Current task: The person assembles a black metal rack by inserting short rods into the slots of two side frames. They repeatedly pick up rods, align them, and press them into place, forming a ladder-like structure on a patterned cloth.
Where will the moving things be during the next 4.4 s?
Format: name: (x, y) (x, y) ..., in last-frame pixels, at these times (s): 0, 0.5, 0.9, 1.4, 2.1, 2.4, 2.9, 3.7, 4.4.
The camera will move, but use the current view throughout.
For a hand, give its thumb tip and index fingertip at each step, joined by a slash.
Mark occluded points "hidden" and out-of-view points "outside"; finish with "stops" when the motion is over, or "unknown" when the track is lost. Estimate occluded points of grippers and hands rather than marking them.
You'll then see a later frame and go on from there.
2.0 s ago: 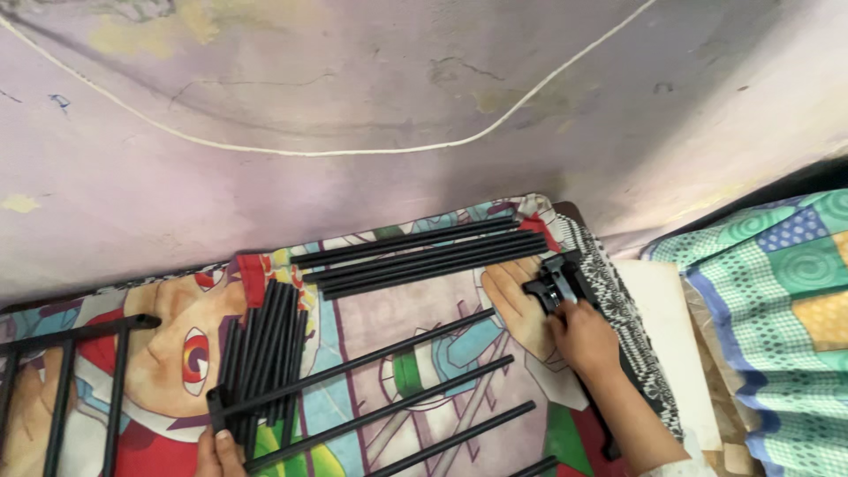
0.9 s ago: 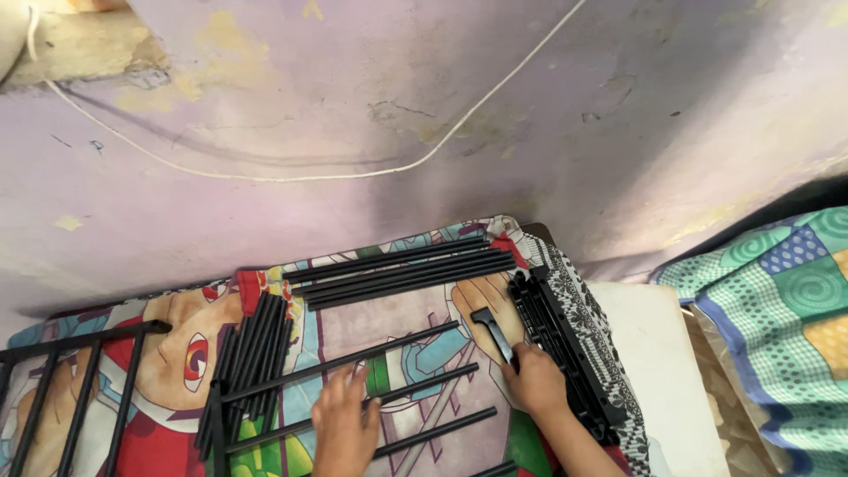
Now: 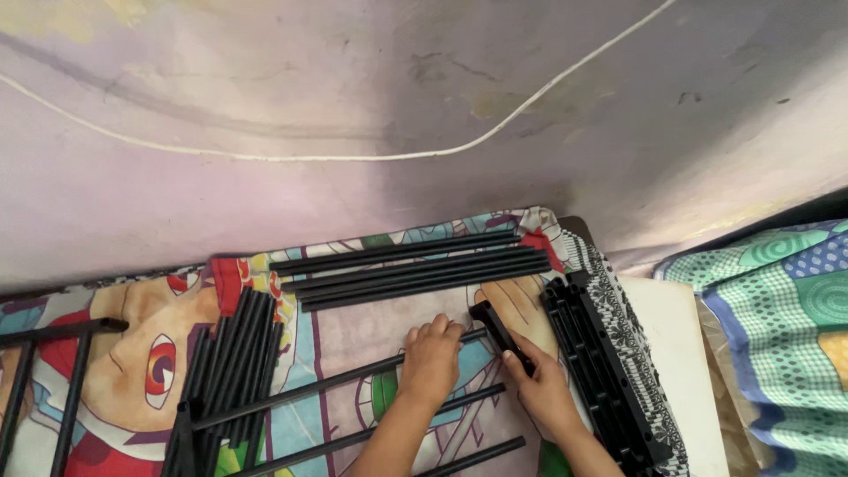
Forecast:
black four-rod rack shelf: (351, 448) (353, 467) (353, 467) (352, 469) stops
black plastic side frame: (527, 374) (529, 383) (528, 390) (524, 402) (524, 413) (524, 405) (524, 401) (523, 404) (519, 408)
left hand: (457, 344)/(462, 331) (460, 345)/(464, 332) (459, 346)/(463, 335) (457, 345)/(464, 332) (457, 425)/(466, 407) (454, 433)/(467, 406) (455, 426)/(468, 398) (453, 418)/(467, 390) (468, 432)/(478, 401)
right hand: (506, 354)/(510, 336) (508, 348)/(502, 331) (508, 355)/(503, 335) (501, 364)/(502, 338) (507, 405)/(502, 362) (511, 397)/(507, 359) (510, 394)/(508, 359) (510, 386)/(501, 360) (513, 397)/(509, 366)

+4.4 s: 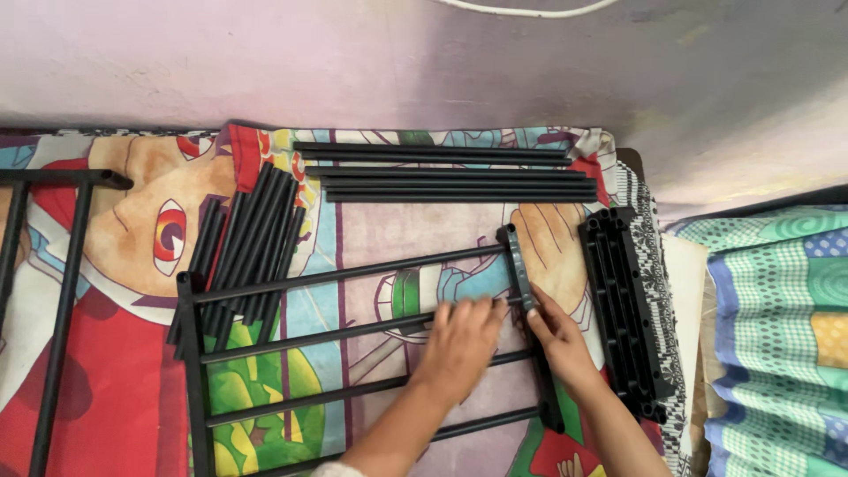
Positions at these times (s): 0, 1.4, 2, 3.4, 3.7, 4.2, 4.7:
left hand: (486, 336)/(501, 309) (492, 361)/(505, 345) (497, 375)/(510, 352) (497, 417)/(500, 411) (499, 367)/(492, 365) (455, 251)/(466, 236) (469, 254)/(475, 243)
right hand: (530, 313)/(529, 285) (536, 345)/(532, 313) (545, 345)/(540, 318) (549, 378)/(542, 353) (547, 362)/(543, 339) (509, 259)/(519, 226) (512, 259)/(519, 227)

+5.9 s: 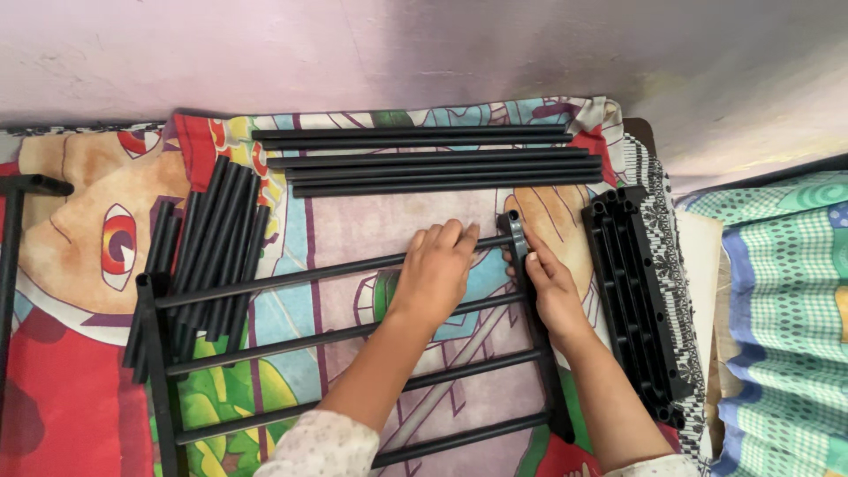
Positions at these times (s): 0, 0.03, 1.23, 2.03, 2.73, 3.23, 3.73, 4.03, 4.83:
black four-rod rack shelf: (351, 360) (351, 360) (353, 349) (335, 352) (341, 348) (340, 351) (338, 352) (337, 351) (351, 340)
black plastic side frame: (537, 321) (535, 320) (533, 306) (525, 306) (528, 303) (528, 305) (527, 305) stops
left hand: (465, 261)/(476, 230) (468, 263)/(476, 229) (487, 432)/(492, 423) (500, 429)/(496, 422) (503, 439)/(499, 432) (500, 429)/(495, 423) (503, 431)/(500, 422) (501, 428)/(497, 425) (112, 439)/(77, 412)
right hand: (528, 256)/(520, 227) (530, 255)/(519, 227) (563, 391)/(550, 357) (581, 387)/(546, 355) (580, 381)/(544, 348) (575, 391)/(548, 356) (574, 391)/(548, 356) (571, 390)/(549, 354) (540, 328)/(530, 306)

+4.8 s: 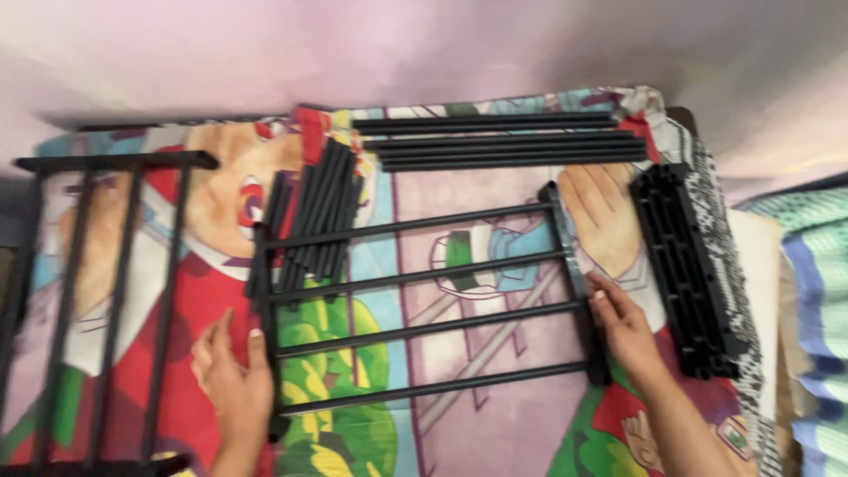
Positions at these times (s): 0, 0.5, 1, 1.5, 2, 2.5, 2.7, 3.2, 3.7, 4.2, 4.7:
black four-rod rack shelf: (424, 302) (427, 298) (451, 264) (461, 279) (455, 289) (467, 284) (456, 281) (448, 283) (431, 300) (418, 298) (415, 295)
black plastic side frame: (576, 278) (593, 280) (665, 270) (691, 271) (727, 288) (733, 295) (727, 284) (647, 275) (592, 289) (581, 295) (575, 283)
left hand: (258, 336)/(237, 314) (248, 343)/(247, 311) (204, 283)/(214, 244) (186, 262)/(192, 207) (177, 257)/(189, 200) (196, 248)/(201, 190) (205, 256)/(206, 192) (267, 271)/(254, 237) (573, 394)/(577, 380) (558, 393)/(563, 376) (560, 391)/(556, 375)
right hand: (595, 296)/(586, 279) (599, 272)/(591, 259) (677, 222)/(648, 196) (697, 205)/(685, 181) (762, 203)/(719, 158) (758, 212)/(737, 157) (756, 204)/(725, 153) (653, 301)/(645, 256) (596, 317)/(592, 289) (597, 338)/(574, 337) (579, 345)/(588, 351)

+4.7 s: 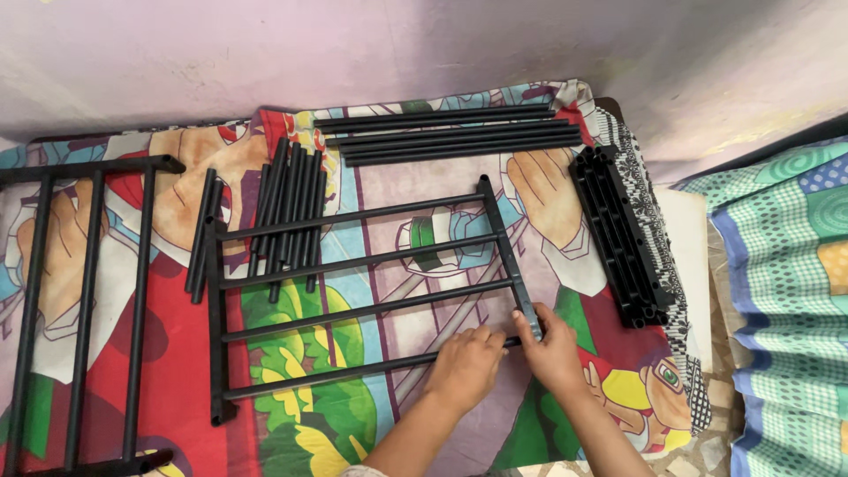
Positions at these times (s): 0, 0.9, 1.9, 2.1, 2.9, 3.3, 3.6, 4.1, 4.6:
black four-rod rack shelf: (368, 282) (363, 291) (357, 290) (356, 292) (363, 287) (359, 269) (370, 263) (387, 243) (171, 262)
black plastic side frame: (509, 260) (501, 259) (500, 263) (499, 263) (498, 261) (528, 252) (556, 247) (567, 207) (295, 86)
left hand: (501, 354)/(498, 341) (515, 352)/(503, 346) (510, 346)/(500, 342) (509, 346)/(501, 342) (205, 326)/(203, 310) (171, 310)/(164, 275) (169, 297)/(163, 256) (193, 299)/(153, 260) (57, 417)/(35, 412)
right hand: (515, 313)/(524, 318) (529, 313)/(517, 309) (526, 317)/(506, 316) (523, 320)/(509, 314) (499, 266)/(496, 248) (531, 247)/(525, 214) (555, 238)/(553, 200) (572, 204)/(563, 168) (357, 149)/(349, 112)

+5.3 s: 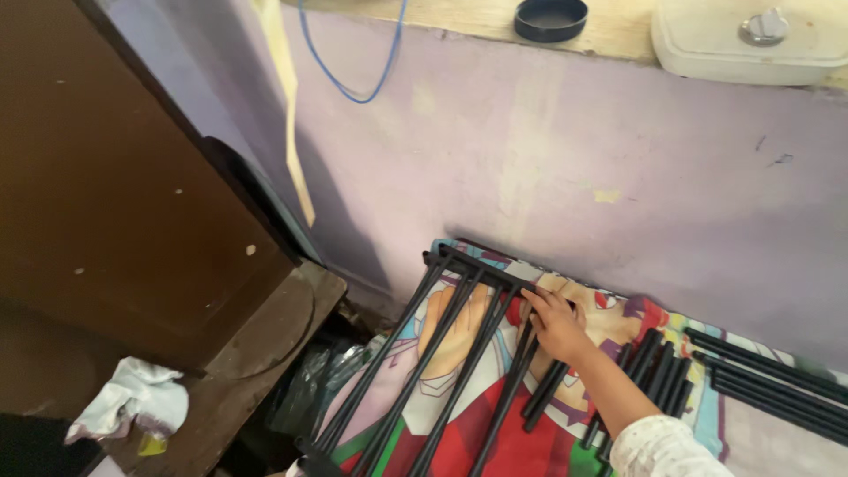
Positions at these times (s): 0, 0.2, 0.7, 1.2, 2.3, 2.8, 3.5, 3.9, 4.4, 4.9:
black four-rod rack shelf: (424, 371) (433, 373) (471, 329) stops
black plastic side frame: hidden hidden hidden outside (656, 441) (585, 390) (626, 410) (657, 423) (674, 421) (675, 424)
left hand: (349, 445)/(312, 439) (373, 433)/(330, 421) outside/(583, 433) outside (657, 463)/(663, 456) (582, 401)/(587, 399) (637, 405)/(633, 396) (663, 418)/(664, 415) (688, 429)/(679, 406) (681, 431)/(675, 412)
right hand: (535, 320)/(525, 291) (562, 333)/(559, 300) outside outside outside (743, 444)/(750, 426) outside outside outside outside

